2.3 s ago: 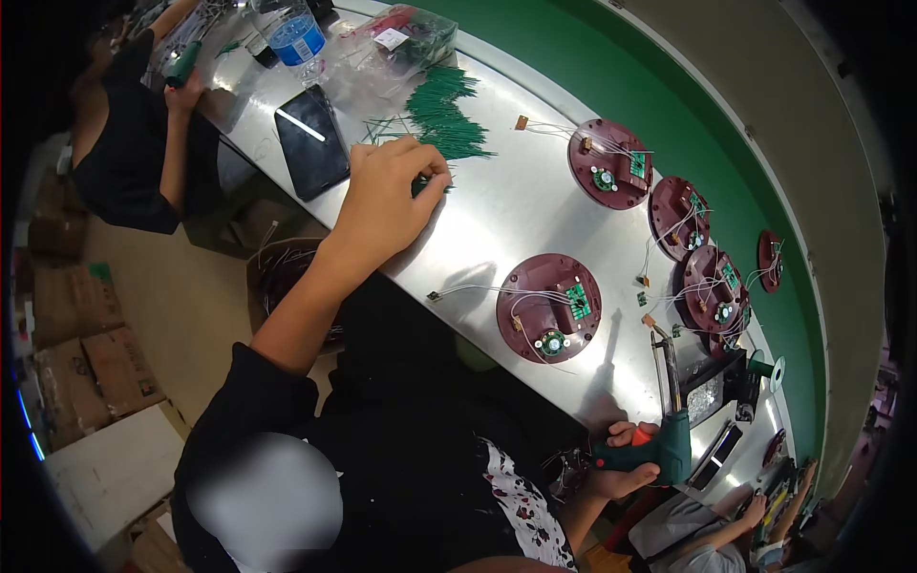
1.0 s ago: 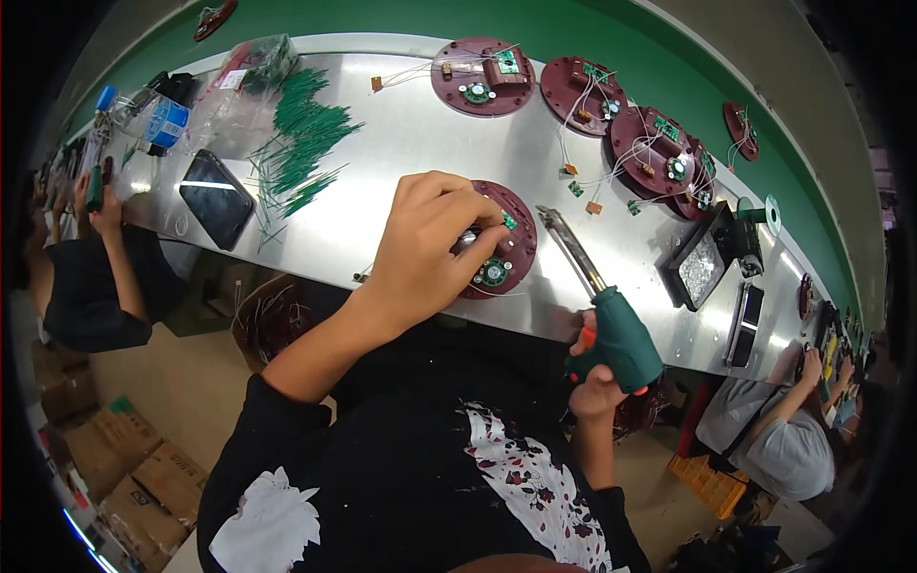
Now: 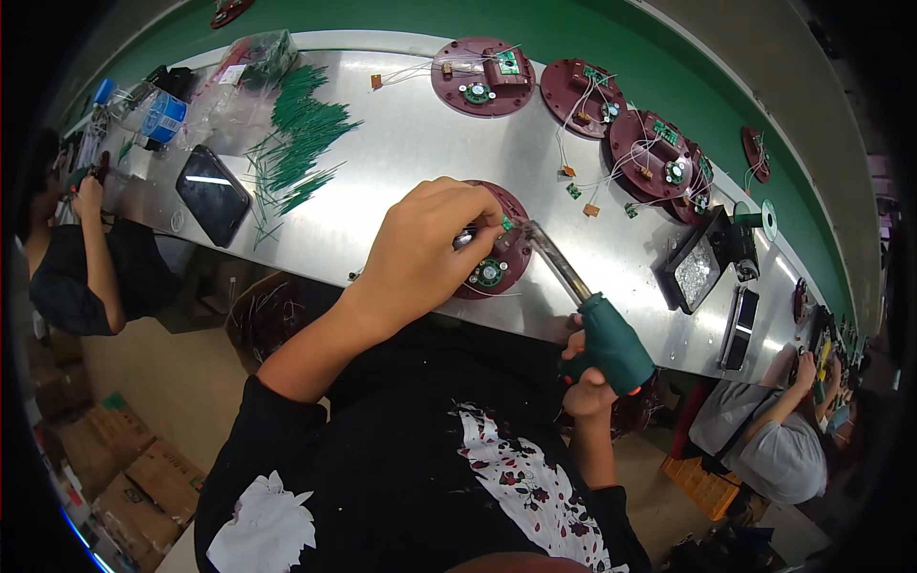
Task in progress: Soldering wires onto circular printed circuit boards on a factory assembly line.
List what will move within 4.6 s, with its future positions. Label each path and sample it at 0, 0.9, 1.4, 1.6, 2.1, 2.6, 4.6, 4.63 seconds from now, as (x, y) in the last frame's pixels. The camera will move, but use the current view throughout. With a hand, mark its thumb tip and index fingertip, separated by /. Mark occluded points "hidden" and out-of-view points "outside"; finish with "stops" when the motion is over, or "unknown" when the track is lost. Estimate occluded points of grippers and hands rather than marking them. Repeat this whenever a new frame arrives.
green soldering gun: (608, 338) (635, 331) (645, 330) (651, 326) (663, 357) (643, 355) (628, 352) (628, 352)
maroon disc with circuit board: (479, 239) (479, 239) (479, 239) (479, 239) (504, 257) (502, 261) (510, 268) (510, 268)
left hand: (492, 230)/(489, 220) (514, 257)/(517, 239) (520, 249)/(516, 237) (525, 232)/(514, 223) (555, 256)/(546, 246) (543, 260)/(532, 251) stops
right hand: (584, 373)/(576, 320) (624, 374)/(611, 309) (638, 374)/(616, 310) (647, 371)/(621, 309) (648, 403)/(629, 327) (639, 400)/(618, 331) (619, 390)/(607, 334) (621, 391)/(607, 334)

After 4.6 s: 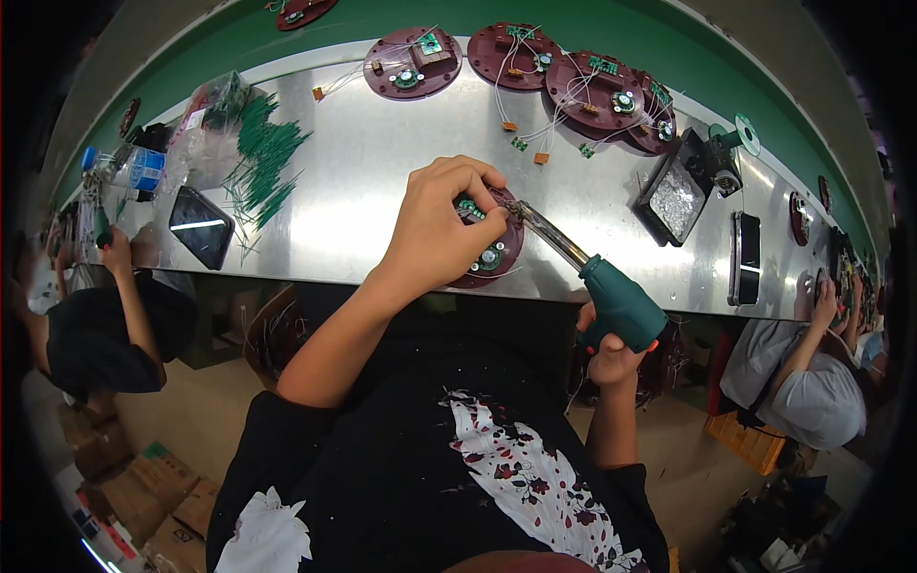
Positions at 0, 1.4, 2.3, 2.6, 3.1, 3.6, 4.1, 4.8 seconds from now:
green soldering gun: (616, 298) (639, 293) (633, 291) (654, 283) (627, 239) (622, 251) (615, 250) (599, 277)
maroon disc with circuit board: (471, 233) (439, 225) outside stops
maroon disc with circuit board: (305, 10) (305, 10) outside (424, 172) (446, 216) stops
left hand: (497, 216)/(485, 212) (449, 279)/(473, 156) (415, 6)/outside (443, 234)/(454, 120) (413, 219)/(376, 183) (306, 169)/(298, 167) (312, 134)/(304, 134) (457, 196)/(454, 122)
right hand: (612, 339)/(594, 285) (627, 341)/(613, 272) (622, 336)/(604, 274) (652, 329)/(627, 265) (642, 292)/(590, 234) (631, 300)/(583, 242) (627, 303)/(577, 242) (595, 333)/(573, 264)

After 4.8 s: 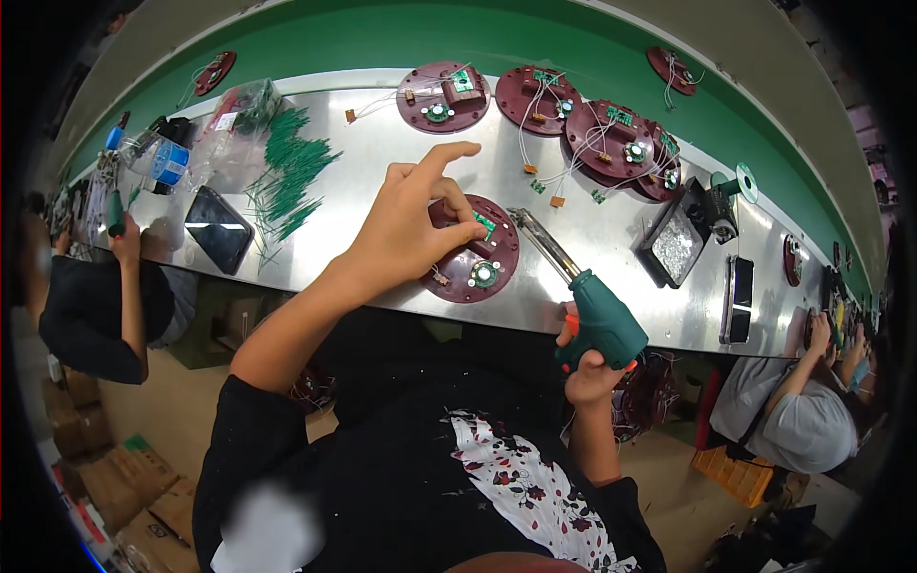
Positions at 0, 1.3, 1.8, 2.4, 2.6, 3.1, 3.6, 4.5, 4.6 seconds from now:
green soldering gun: (602, 314) (623, 304) (618, 305) (617, 303) (617, 303) (616, 305) (616, 304) (595, 314) (595, 315)
left hand: (477, 230)/(481, 161) (482, 229)/(497, 161) (456, 237)/(452, 221) (444, 228)/(431, 225) (451, 235)/(434, 235) (454, 238)/(438, 238) (454, 216)/(446, 214) (474, 235)/(471, 225) (474, 235)/(470, 225)
right hand: (597, 363)/(578, 300) (620, 351)/(593, 297) (614, 349)/(589, 297) (612, 350)/(586, 299) (613, 349)/(589, 297) (609, 350)/(588, 297) (607, 351)/(590, 299) (587, 361)/(571, 310) (586, 360)/(570, 310)

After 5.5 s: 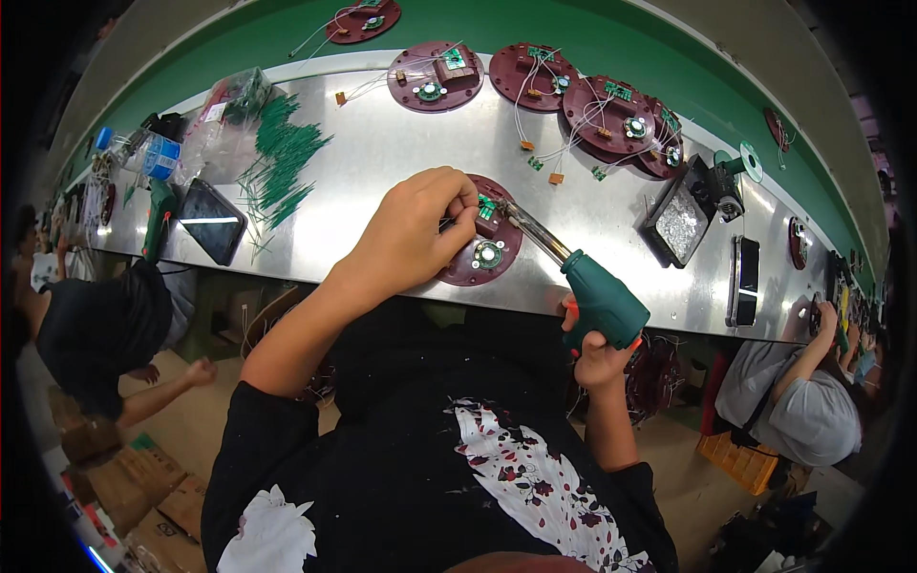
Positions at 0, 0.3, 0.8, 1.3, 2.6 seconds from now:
green soldering gun: (599, 292) (608, 291) (607, 292) (616, 295) (627, 311)
maroon disc with circuit board: (364, 20) (364, 20) (364, 20) (364, 20) (485, 20)
left hand: (470, 216)/(469, 204) (474, 213)/(469, 203) (472, 212)/(466, 205) (472, 216)/(459, 206) (505, 35)/outside
right hand: (591, 341)/(577, 286) (603, 342)/(581, 283) (601, 344)/(581, 284) (607, 348)/(589, 283) (615, 363)/(587, 292)

